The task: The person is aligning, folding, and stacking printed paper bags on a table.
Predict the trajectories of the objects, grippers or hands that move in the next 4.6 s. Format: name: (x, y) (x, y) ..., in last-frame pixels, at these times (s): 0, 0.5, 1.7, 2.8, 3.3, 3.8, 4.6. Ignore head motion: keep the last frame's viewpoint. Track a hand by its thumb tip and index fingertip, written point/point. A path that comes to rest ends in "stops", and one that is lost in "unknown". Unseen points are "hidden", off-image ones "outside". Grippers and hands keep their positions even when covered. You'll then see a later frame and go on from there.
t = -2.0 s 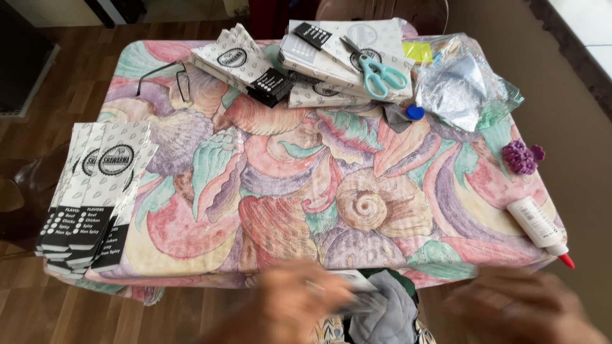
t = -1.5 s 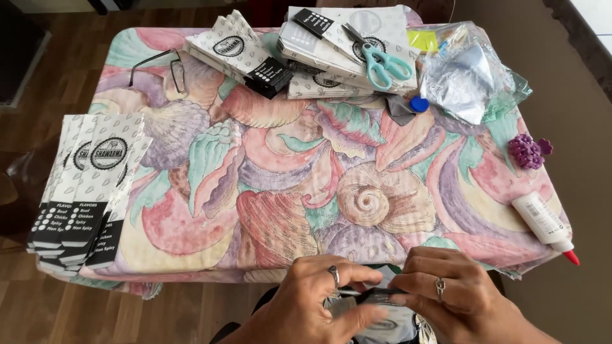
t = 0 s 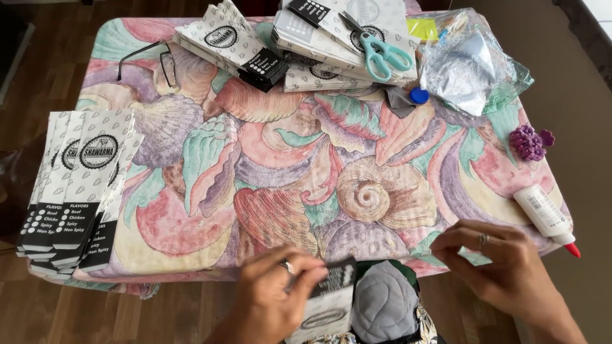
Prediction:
printed shawarma paper bag: (325, 306) (370, 278) (307, 211) (205, 166) (299, 173) (322, 180) (325, 180)
printed shawarma paper bag: hidden hidden hidden (153, 171) (260, 175) (261, 184) (261, 184)
printed shawarma paper bag: hidden hidden hidden (128, 181) (220, 185) (215, 185) (215, 185)
left hand: (326, 268)/(318, 274) (361, 317)/(354, 249) (255, 211)/(250, 193) (191, 202)/(158, 183) (288, 212)/(271, 191) (330, 253)/(332, 248) (327, 252)/(326, 251)
right hand: (437, 252)/(434, 256) (406, 265)/(397, 241) (380, 205)/(381, 198) (271, 46)/(287, 44) (306, 228)/(305, 212) (340, 245)/(339, 245) (339, 250)/(343, 253)

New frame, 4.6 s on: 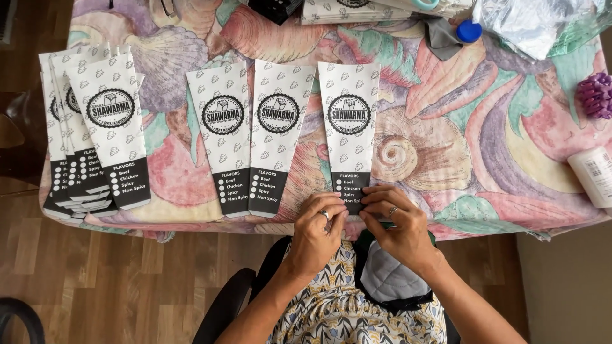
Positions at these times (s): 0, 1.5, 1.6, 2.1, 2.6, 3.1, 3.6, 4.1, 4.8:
printed shawarma paper bag: (349, 132) (534, 125) (535, 128) (533, 126) (533, 126) (533, 126) (542, 124) (562, 132) (553, 131)
printed shawarma paper bag: (276, 134) (340, 134) (371, 132) (378, 132) (379, 131) (378, 132) (394, 130) (497, 128) (500, 129)
left hand: (345, 211)/(345, 210) (358, 197)/(371, 183) (373, 206)/(392, 182) (380, 222)/(378, 213) (382, 215)/(379, 212) (374, 210)/(378, 207) (389, 212)/(403, 189) (487, 209)/(502, 187) (498, 208)/(512, 188)
right hand: (359, 210)/(364, 213) (532, 203)/(522, 184) (542, 204)/(528, 185) (398, 217)/(397, 210) (397, 213)/(400, 214) (393, 210)/(399, 208) (514, 199)/(520, 189) (554, 207)/(557, 195) (563, 214)/(568, 203)

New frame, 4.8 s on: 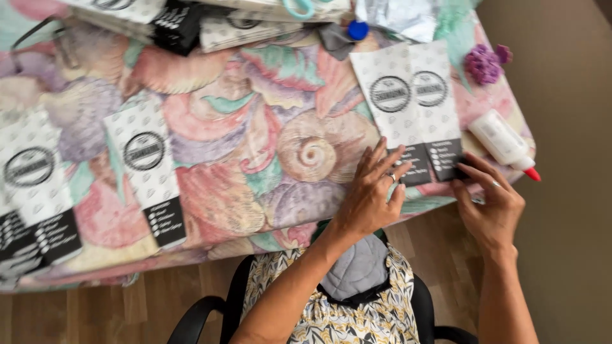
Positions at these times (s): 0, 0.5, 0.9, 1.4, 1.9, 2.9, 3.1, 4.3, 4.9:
printed shawarma paper bag: (149, 169) (157, 164) (302, 132) (303, 136) (302, 137) (302, 136) (313, 132) (366, 119) (366, 119)
printed shawarma paper bag: hidden hidden hidden hidden hidden hidden hidden (18, 188) (215, 151)
left hand: (401, 185)/(410, 164) (196, 235)/(184, 196) (323, 224)/(307, 178) (311, 225)/(309, 216) (316, 221)/(312, 214) (303, 209)/(309, 195) (319, 205)/(324, 189) (66, 219)/(58, 206) (236, 195)/(204, 176)
right hand: (459, 178)/(460, 167) (441, 169)/(443, 165) (322, 209)/(314, 209) (311, 218)/(310, 208) (315, 214)/(314, 213) (330, 204)/(321, 200) (395, 183)/(389, 173) (432, 174)/(444, 159) (312, 205)/(303, 186)

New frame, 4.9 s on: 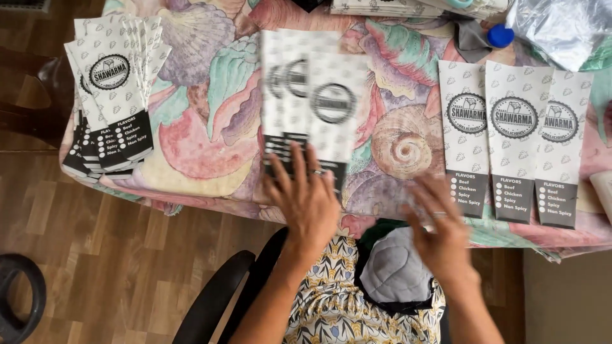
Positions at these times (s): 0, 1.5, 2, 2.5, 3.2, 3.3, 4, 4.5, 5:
printed shawarma paper bag: (330, 122) (405, 128) (403, 129) (430, 131) (434, 135) stops
printed shawarma paper bag: (298, 97) (338, 113) (338, 113) (338, 113) (338, 113) (339, 116) (382, 129) stops
printed shawarma paper bag: (273, 97) (343, 110) stops
left hand: (330, 172)/(306, 143) (391, 204)/(388, 206) (381, 204)/(389, 204) (414, 213)/(427, 200) (339, 193)/(368, 169) (312, 191)/(328, 162) (371, 219)/(372, 202) (376, 210)/(373, 208) (367, 206)/(375, 202)
right hand: (404, 208)/(407, 186) (402, 208)/(408, 212) (408, 212)/(406, 207) (478, 219)/(474, 207) (478, 223)/(479, 212) (467, 222)/(468, 210) (379, 213)/(381, 199) (385, 210)/(388, 213) (403, 210)/(395, 204)

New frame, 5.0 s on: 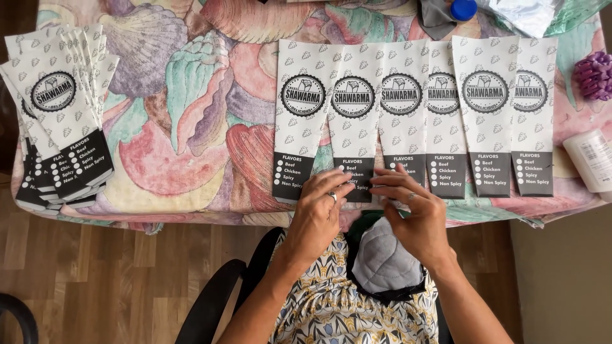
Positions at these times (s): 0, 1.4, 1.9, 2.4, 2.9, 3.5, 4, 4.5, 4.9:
printed shawarma paper bag: (300, 116) (316, 119) stops
printed shawarma paper bag: hidden hidden hidden hidden (46, 117) (180, 126) (273, 124) (272, 129) (267, 127)
printed shawarma paper bag: hidden hidden hidden hidden hidden (87, 152) (118, 158) stops
left hand: (343, 198)/(350, 193) (328, 191)/(326, 176) (323, 215)/(322, 206) (324, 204)/(322, 202) (192, 161)/(197, 152) (220, 163)/(200, 131) (304, 167)/(286, 131) (286, 220)/(281, 207) (282, 213)/(283, 209)
right hand: (378, 199)/(369, 194) (360, 201)/(359, 189) (328, 211)/(330, 205) (333, 201)/(337, 205) (339, 202)/(334, 202) (339, 206)/(327, 202) (340, 204)/(326, 197) (322, 214)/(314, 204) (293, 213)/(291, 211)

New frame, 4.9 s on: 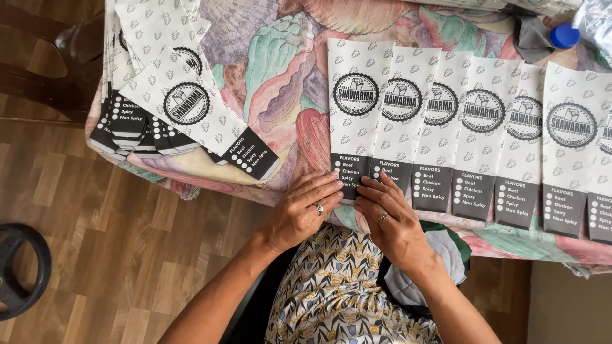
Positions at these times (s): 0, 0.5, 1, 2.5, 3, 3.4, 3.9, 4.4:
printed shawarma paper bag: (201, 117) (201, 117) (233, 103) (309, 110) stops
printed shawarma paper bag: hidden hidden (183, 89) (183, 89) (183, 89) (228, 87) (280, 99) (277, 100)
left hand: (339, 203)/(342, 199) (335, 193)/(341, 192) (274, 172)/(280, 146) (307, 190)/(305, 187) (274, 172)/(289, 171) (251, 168)/(259, 144) (282, 182)/(296, 158) (277, 189)/(279, 176)
right hand: (355, 204)/(354, 202) (358, 196)/(362, 198) (362, 198)/(350, 191) (315, 193)/(318, 193) (324, 190)/(321, 190) (327, 190)/(314, 184) (329, 192)/(314, 182) (288, 189)/(286, 182)

